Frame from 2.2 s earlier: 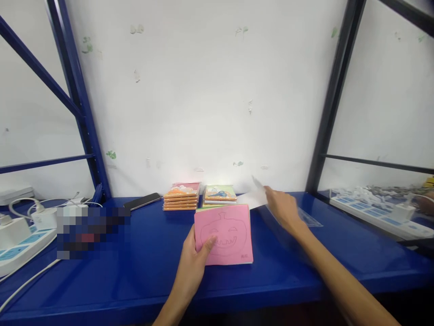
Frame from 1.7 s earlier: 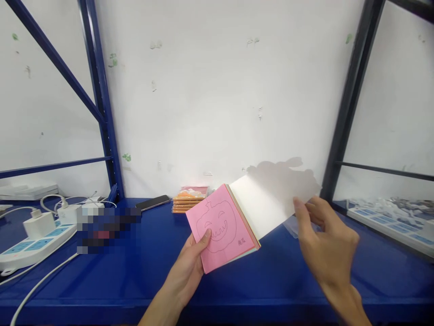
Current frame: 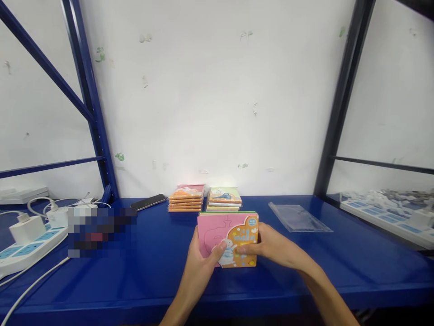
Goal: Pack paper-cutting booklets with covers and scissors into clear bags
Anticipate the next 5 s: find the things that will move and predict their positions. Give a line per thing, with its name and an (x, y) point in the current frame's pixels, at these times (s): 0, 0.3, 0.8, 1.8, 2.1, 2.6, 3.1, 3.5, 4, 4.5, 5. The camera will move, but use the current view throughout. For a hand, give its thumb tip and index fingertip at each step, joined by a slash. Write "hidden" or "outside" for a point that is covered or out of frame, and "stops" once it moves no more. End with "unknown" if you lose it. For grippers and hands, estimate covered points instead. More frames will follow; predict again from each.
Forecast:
pink paper-cutting booklet with pumpkin drawing: (221, 235) (221, 237) (223, 237) (220, 234) (205, 230) (185, 223) (185, 221) (186, 222) (188, 224) (185, 219) (207, 250)
orange rabbit cover: (241, 243) (242, 249) (244, 245) (240, 242) (232, 231) (211, 218) (212, 216) (212, 221) (214, 224) (210, 221) (209, 232)
clear plastic bag: (299, 217) (299, 217) (299, 217) (295, 217) (272, 209) hidden hidden hidden hidden (229, 212) (214, 220)
left hand: (226, 237)/(215, 221) (229, 241)/(218, 223) (233, 245)/(228, 233) (230, 243)/(225, 232) (219, 232)/(215, 218) (200, 223)/(194, 211) (197, 222)/(193, 212) (197, 222)/(195, 212) (198, 226)/(196, 217) (199, 221)/(196, 212) (189, 228)/(189, 220)
right hand: (240, 252)/(231, 236) (241, 244)/(233, 232) (292, 205)/(286, 205) (314, 204)/(309, 201) (297, 192)/(290, 184) (297, 195)/(290, 181) (263, 202)/(259, 190) (270, 201)/(259, 190) (268, 199)/(257, 192) (254, 213)/(246, 213) (236, 232)/(226, 225)

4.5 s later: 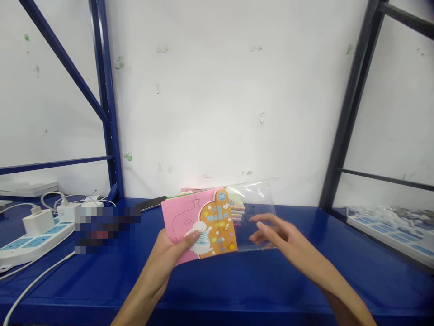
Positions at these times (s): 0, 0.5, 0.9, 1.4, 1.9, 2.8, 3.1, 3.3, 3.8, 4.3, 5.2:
pink paper-cutting booklet with pumpkin drawing: (191, 223) (211, 255) (226, 202) (224, 247) (220, 246) (189, 232) (194, 235) (197, 237) (195, 238) (196, 239) (192, 243)
orange rabbit cover: (216, 226) (214, 237) (221, 228) (220, 265) (214, 264) (185, 248) (189, 251) (192, 252) (190, 254) stops
clear plastic bag: (248, 217) (222, 225) (226, 257) (223, 253) (216, 251) (186, 237) (190, 239) (194, 240) (192, 241) stops
pink scissors: (228, 222) (228, 222) (228, 222) (228, 222) (228, 222) (228, 222) (228, 222) (225, 227) (224, 236) (223, 220) (178, 217)
left hand: (205, 226)/(201, 216) (195, 232)/(196, 223) (211, 229)/(210, 216) (208, 226)/(207, 227) (201, 228)/(203, 220) (177, 214)/(171, 210) (179, 215)/(177, 216) (181, 216)/(181, 219) (182, 218)/(184, 221) stops
right hand: (259, 222)/(251, 221) (240, 239)/(231, 231) (247, 221)/(235, 213) (239, 224)/(234, 224) (250, 288)/(248, 278) (239, 251)/(232, 246) (226, 234)/(221, 223) (223, 233)/(219, 228) (226, 237)/(231, 239) (230, 225)/(228, 232) (188, 218)/(192, 217)

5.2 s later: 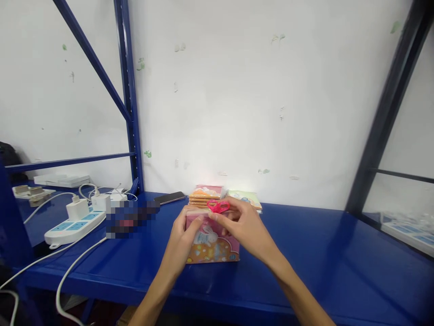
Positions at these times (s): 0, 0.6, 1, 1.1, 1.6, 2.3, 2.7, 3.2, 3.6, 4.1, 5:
pink paper-cutting booklet with pumpkin drawing: (213, 237) (212, 239) (211, 239) (212, 239) (214, 234) (232, 239) (234, 240) (237, 240) stops
orange rabbit cover: (210, 249) (208, 251) (209, 251) (209, 251) (212, 250) (230, 257) (230, 257) stops
clear plastic bag: (213, 237) (212, 237) (211, 237) (211, 238) (212, 236) (230, 243) (231, 243) (235, 243) stops
pink scissors: (220, 208) (213, 224) (212, 227) (212, 228) (202, 251) (220, 257) (220, 257) (225, 258) (224, 260) stops
left hand: (203, 214)/(205, 213) (203, 214)/(204, 214) (203, 215)/(205, 214) (203, 215)/(205, 214) (203, 219)/(205, 212) (219, 221)/(217, 210) (219, 222)/(219, 222) (219, 221)/(221, 224) (221, 223)/(221, 227) (221, 223)/(219, 230) (222, 226)/(220, 226)
right hand: (210, 213)/(212, 212) (216, 218)/(213, 216) (217, 219)/(212, 216) (218, 219)/(211, 217) (230, 212)/(225, 210) (256, 223)/(253, 226) (258, 227)/(255, 228) (263, 225)/(255, 225) (266, 224)/(255, 228) (268, 225)/(257, 228) (251, 254)/(244, 233)

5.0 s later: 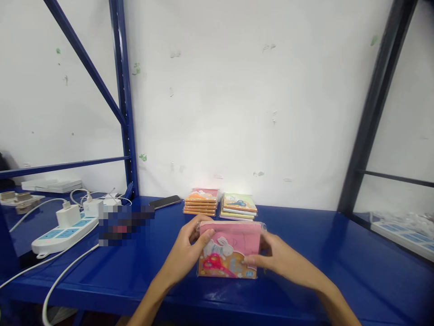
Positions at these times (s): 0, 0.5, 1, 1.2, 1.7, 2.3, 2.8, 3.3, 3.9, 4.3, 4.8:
pink paper-cutting booklet with pumpkin drawing: (232, 245) (230, 226) (204, 186) (204, 192) stops
orange rabbit cover: (227, 263) (226, 240) (201, 193) stops
clear plastic bag: (229, 249) (228, 230) (203, 188) (202, 193) stops
pink scissors: (216, 264) (219, 239) (198, 192) stops
green paper-cutting booklet: (239, 201) (239, 201) (239, 201) (239, 201) (235, 202) (245, 203) (247, 203) (247, 203) (248, 200) (231, 223) (228, 237)
orange rabbit cover: (239, 206) hidden hidden hidden (239, 206) (249, 207) (251, 207) (250, 207) (254, 205) (246, 229) (239, 242)
blue scissors: (239, 204) hidden hidden hidden (240, 204) (251, 205) (253, 206) (252, 205) (256, 201) (249, 222) (242, 235)
clear plastic bag: (239, 203) (239, 203) (239, 203) (239, 203) (235, 203) (245, 204) (248, 204) (248, 204) (250, 201) (237, 224) (230, 239)
left hand: (217, 230)/(216, 230) (193, 238)/(195, 232) (187, 234)/(192, 234) (187, 235)/(192, 234) (186, 233)/(192, 234) (187, 231)/(192, 233) (187, 232)/(192, 233) (187, 231)/(191, 233) (188, 231)/(192, 232) (197, 217)/(199, 214) (204, 230)/(197, 220)
right hand: (246, 257)/(239, 236) (241, 237)/(235, 234) (213, 192)/(215, 191) (220, 192)/(224, 190) (250, 207)/(251, 208) (255, 206)/(257, 206) (258, 208)/(260, 207) (257, 207)/(259, 207) (253, 200)/(251, 200) (235, 202)/(231, 204) (223, 213)/(223, 217)

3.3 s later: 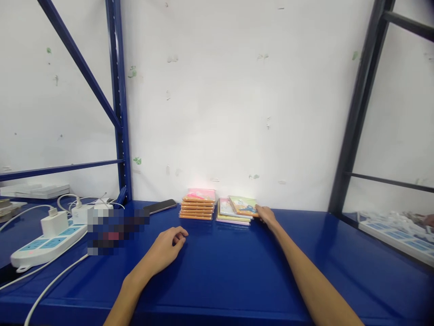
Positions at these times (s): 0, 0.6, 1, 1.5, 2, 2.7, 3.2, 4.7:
green paper-cutting booklet: (244, 206) (246, 203) (230, 227) (224, 242) (224, 240) (221, 243) (206, 231) (193, 231)
orange rabbit cover: (246, 210) (250, 207) (243, 232) (237, 245) (237, 247) (235, 248) (220, 232) (207, 229)
blue scissors: (248, 208) (252, 204) (246, 225) (241, 238) (241, 239) (239, 239) (224, 225) (218, 226)
clear plastic bag: (244, 206) (246, 204) (236, 227) (236, 241) (237, 238) (234, 241) (224, 229) (288, 215)
left hand: (184, 236)/(188, 238) (185, 236)/(189, 237) (195, 221)/(196, 218) (202, 235)/(194, 224) (195, 233)/(193, 225) (211, 238)/(210, 242) (194, 226)/(196, 227) (184, 231)/(185, 224)
right hand: (253, 210)/(255, 210) (249, 203)/(247, 203) (232, 205)/(228, 207) (221, 216)/(220, 221) (220, 215)/(221, 220) (220, 219)/(221, 224) (223, 219)/(217, 211) (240, 192)/(243, 204)

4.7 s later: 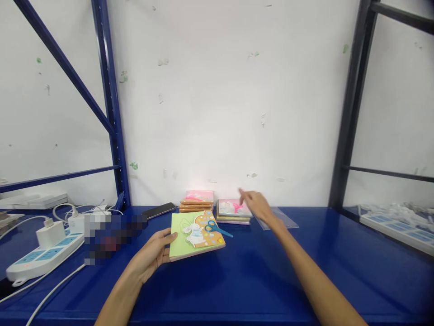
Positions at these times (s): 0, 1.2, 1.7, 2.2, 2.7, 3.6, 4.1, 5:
green paper-cutting booklet: (190, 235) (179, 245) (177, 247) (189, 247) (196, 252) stops
orange rabbit cover: (205, 232) (224, 230) (232, 247) (239, 245) stops
blue scissors: (216, 228) (238, 219) (249, 236) (266, 237) (264, 234) stops
pink booklet with white cover and pink scissors: (233, 208) (233, 208) (233, 208) (233, 208) (233, 208) (237, 207) (242, 204) (245, 238)
clear plastic bag: (234, 209) (234, 209) (234, 209) (234, 209) (234, 209) (239, 208) (242, 205) (246, 240)
left hand: (182, 235)/(183, 228) (170, 242)/(170, 237) (164, 244)/(167, 243) (180, 236)/(179, 237) (183, 230)/(179, 238) (177, 222)/(171, 218) (183, 221)/(185, 221) (210, 230)/(205, 226)
right hand: (238, 192)/(241, 204) (230, 219)/(236, 224) (241, 239)/(259, 244) (254, 231)/(263, 240) (255, 217)/(257, 219) (248, 207)/(246, 208) (252, 196)/(249, 196) (236, 203)/(233, 214)

